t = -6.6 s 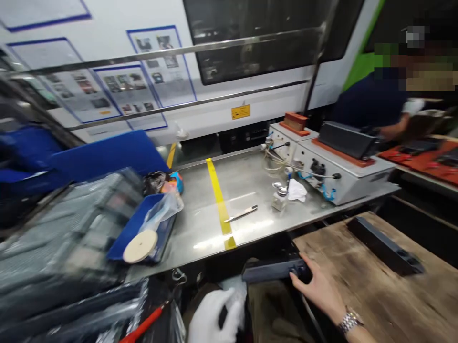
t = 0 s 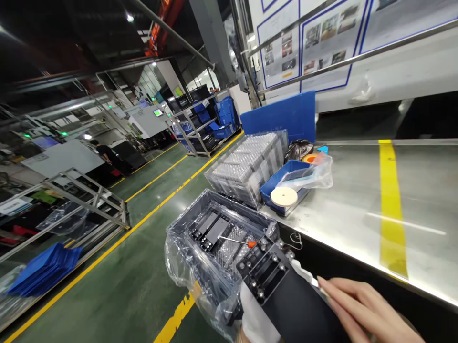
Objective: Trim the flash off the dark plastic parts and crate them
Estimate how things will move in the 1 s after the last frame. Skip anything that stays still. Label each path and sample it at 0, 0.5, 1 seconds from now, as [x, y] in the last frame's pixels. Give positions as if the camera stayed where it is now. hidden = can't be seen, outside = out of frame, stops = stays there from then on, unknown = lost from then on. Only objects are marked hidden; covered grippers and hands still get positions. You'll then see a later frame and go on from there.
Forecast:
slim metal trimming knife: hidden [308, 277] [321, 275]

